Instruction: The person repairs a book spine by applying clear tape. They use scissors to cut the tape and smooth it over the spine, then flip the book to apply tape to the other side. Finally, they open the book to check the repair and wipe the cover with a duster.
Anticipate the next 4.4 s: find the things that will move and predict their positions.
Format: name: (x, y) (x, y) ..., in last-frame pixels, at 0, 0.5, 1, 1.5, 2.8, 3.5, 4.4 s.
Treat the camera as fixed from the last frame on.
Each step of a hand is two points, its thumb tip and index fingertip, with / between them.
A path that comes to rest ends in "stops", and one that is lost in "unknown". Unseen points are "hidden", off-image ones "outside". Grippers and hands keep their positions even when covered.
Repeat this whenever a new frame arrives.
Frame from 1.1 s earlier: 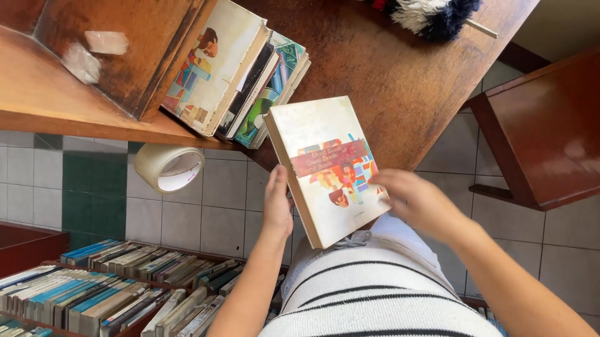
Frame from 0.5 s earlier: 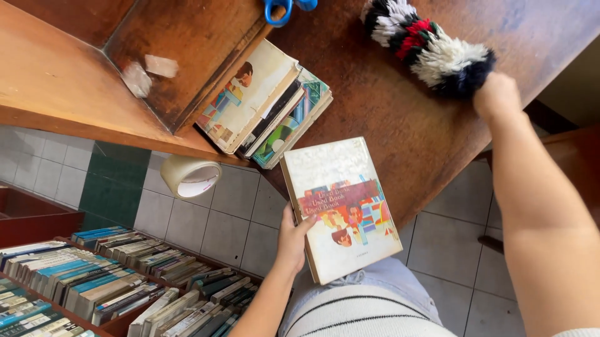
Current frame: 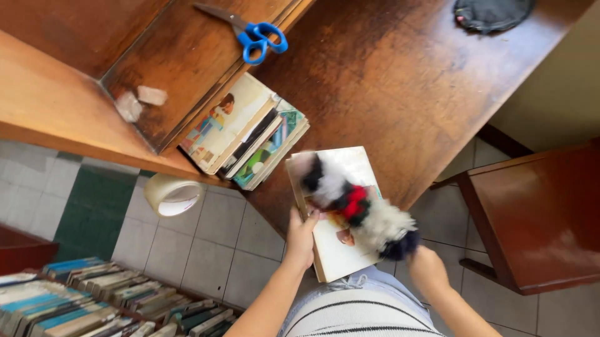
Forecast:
white book with colorful cover: (339, 213) (346, 212) (338, 216) (308, 218) (301, 226) (354, 178) (392, 130)
black, white and red yarn duster: (356, 206) (350, 202) (382, 247) (323, 258) (331, 232) (362, 115) (351, 92)
left hand: (318, 212)/(309, 204) (332, 210)/(326, 204) (322, 220)/(310, 202) (257, 188)/(292, 205) (255, 196)/(285, 204) (344, 189)/(335, 191) (349, 226)/(353, 214)
right hand: (409, 253)/(413, 262) (410, 244)/(411, 247) (424, 303)/(422, 306) (384, 292)/(382, 290) (372, 282)/(375, 289) (410, 164)/(407, 149) (414, 83)/(406, 74)

